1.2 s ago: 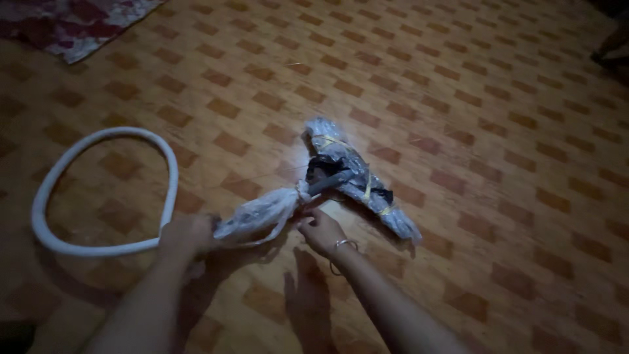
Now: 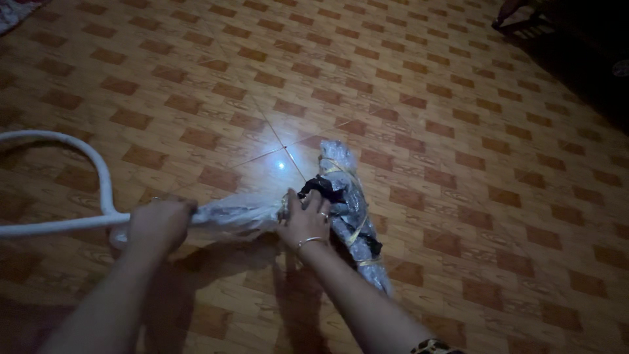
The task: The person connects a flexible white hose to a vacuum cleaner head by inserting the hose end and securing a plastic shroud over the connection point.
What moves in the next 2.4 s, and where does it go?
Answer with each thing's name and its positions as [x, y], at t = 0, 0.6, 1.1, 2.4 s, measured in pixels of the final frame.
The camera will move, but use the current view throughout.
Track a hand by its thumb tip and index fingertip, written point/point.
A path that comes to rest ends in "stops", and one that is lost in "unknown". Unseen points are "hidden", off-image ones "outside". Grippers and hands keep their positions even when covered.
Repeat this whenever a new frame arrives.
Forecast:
flexible white hose: [34, 135] [114, 149] [100, 126] [167, 219]
plastic-wrapped vacuum cleaner head: [349, 211] [431, 237] [397, 221] [414, 157]
left hand: [183, 217]/[192, 214] [292, 213]/[294, 212] [245, 221]/[247, 218] [335, 210]/[329, 191]
right hand: [279, 224]/[293, 192] [366, 230]/[375, 210] [337, 227]/[334, 203] [340, 187]/[348, 194]

